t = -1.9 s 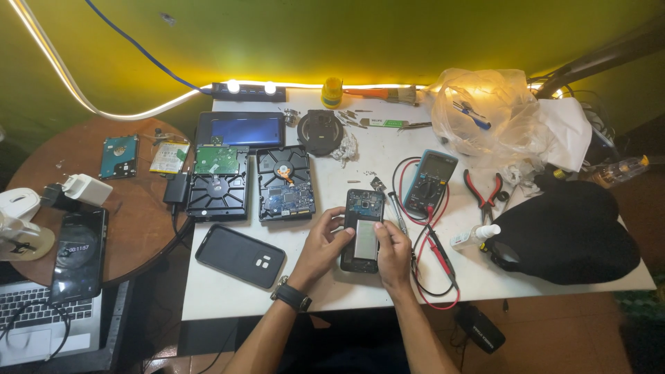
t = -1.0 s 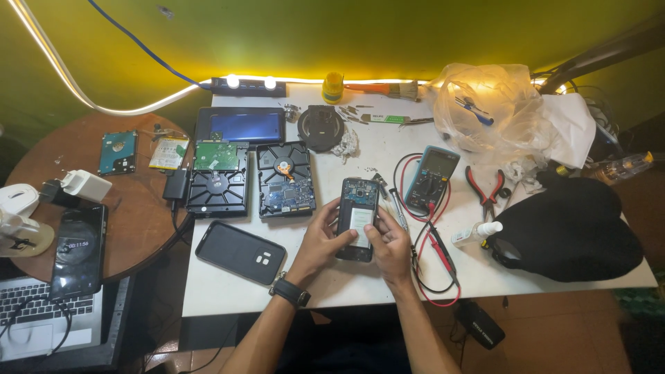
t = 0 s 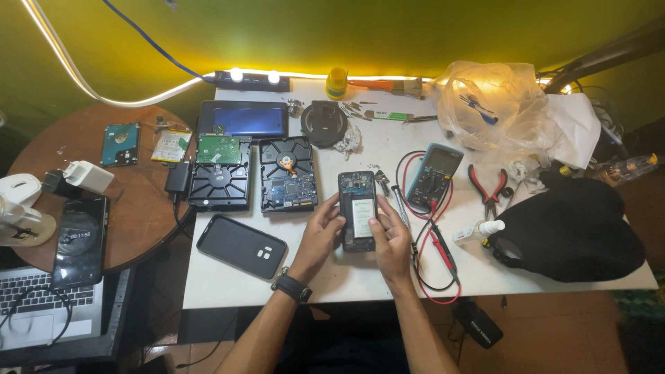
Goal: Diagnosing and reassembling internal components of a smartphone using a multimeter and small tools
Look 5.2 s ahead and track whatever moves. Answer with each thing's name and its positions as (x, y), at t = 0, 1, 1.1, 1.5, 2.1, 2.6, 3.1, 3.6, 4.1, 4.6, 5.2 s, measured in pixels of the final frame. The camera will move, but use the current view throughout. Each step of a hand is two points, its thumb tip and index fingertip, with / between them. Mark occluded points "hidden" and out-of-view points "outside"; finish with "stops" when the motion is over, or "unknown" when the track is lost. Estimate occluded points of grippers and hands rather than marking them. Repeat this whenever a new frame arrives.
metal tweezers: hidden (385, 217) (385, 217) (385, 217) (387, 221) (407, 192) (395, 173) stops
left hand: (346, 220)/(344, 192) (342, 224)/(344, 193) (340, 223)/(343, 191) (339, 227)/(341, 190) (346, 235)/(341, 187) (347, 233)/(343, 185) (353, 230)/(351, 186) stops
right hand: (372, 222)/(377, 196) (384, 220)/(390, 200) (382, 221)/(385, 206) (397, 218)/(396, 208) (392, 234)/(395, 230) (399, 202)/(414, 183) (381, 179)/(419, 148) stops

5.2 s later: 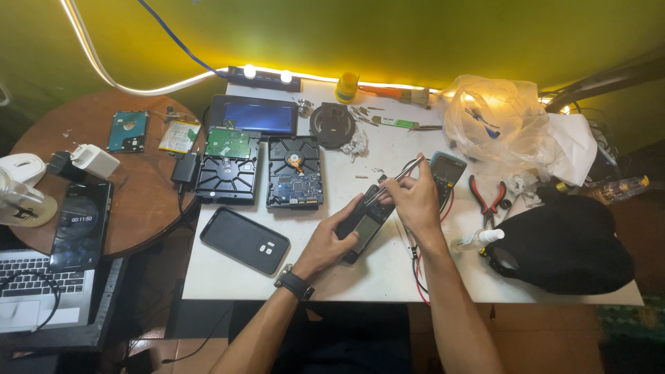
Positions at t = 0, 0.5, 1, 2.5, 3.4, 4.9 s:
metal tweezers: (398, 178) (413, 180) (399, 212) (389, 208) (392, 209) (369, 209)
left hand: (359, 234)/(363, 190) (352, 229)/(354, 193) (354, 227)/(353, 191) (361, 232)/(358, 201) (366, 247)/(360, 201) (358, 238)/(356, 195)
right hand: (389, 181)/(421, 157) (405, 180)/(430, 163) (388, 205)/(410, 204) (381, 203)/(399, 203) (383, 203)/(400, 202) (355, 221)/(359, 217)

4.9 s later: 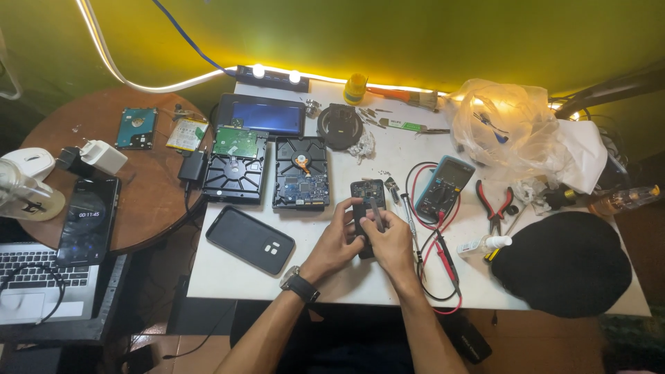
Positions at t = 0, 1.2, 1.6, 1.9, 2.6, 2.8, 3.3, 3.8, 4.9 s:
opened smartphone with exposed battery: (369, 218) (371, 220) (371, 219) (370, 221) (366, 221) (367, 222) (352, 232) (343, 239) (362, 233)
metal tweezers: (376, 211) (380, 212) (395, 206) (415, 209) (397, 209) (405, 206) (363, 176) (349, 159) hidden
small black cover strip: (361, 216) (364, 217) (379, 217) (398, 208) (388, 203) (392, 201) (352, 173) (341, 159) (345, 166)
left hand: (365, 240)/(363, 197) (367, 244)/(365, 197) (360, 237)/(364, 197) (357, 236)/(362, 197) (353, 239)/(358, 195) (354, 240)/(358, 197) (342, 241)/(341, 206) (334, 248)/(332, 211) (348, 248)/(352, 209)
right hand: (362, 223)/(366, 218) (366, 217)/(366, 219) (384, 214)/(383, 215) (402, 211)/(402, 210) (389, 219)/(397, 205) (394, 211)/(403, 199) (354, 184)/(356, 179) (341, 168)/(344, 166) unknown

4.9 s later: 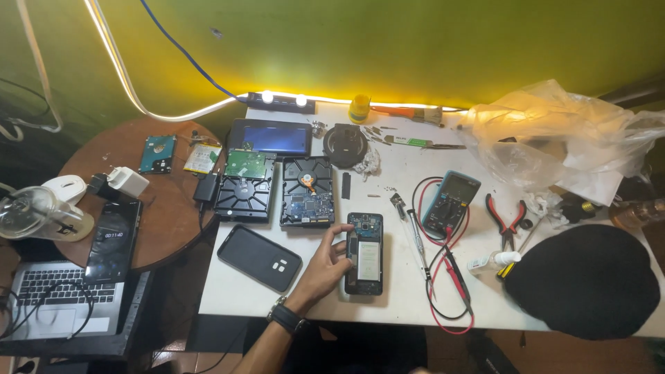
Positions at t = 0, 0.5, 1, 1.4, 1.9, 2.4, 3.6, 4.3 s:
opened smartphone with exposed battery: (364, 253) (362, 250) (363, 249) (366, 248) (369, 251) (378, 217) (362, 254) (358, 253)
metal tweezers: hidden hidden hidden (433, 197) (419, 209) (409, 219) (399, 222) (386, 231)
left hand: (350, 269)/(354, 229) (349, 267)/(352, 225) (349, 264)/(352, 223) (353, 261)/(354, 221) (355, 265)/(354, 216) (372, 241)/(356, 198) (375, 249)/(367, 237) (372, 249)/(354, 223)

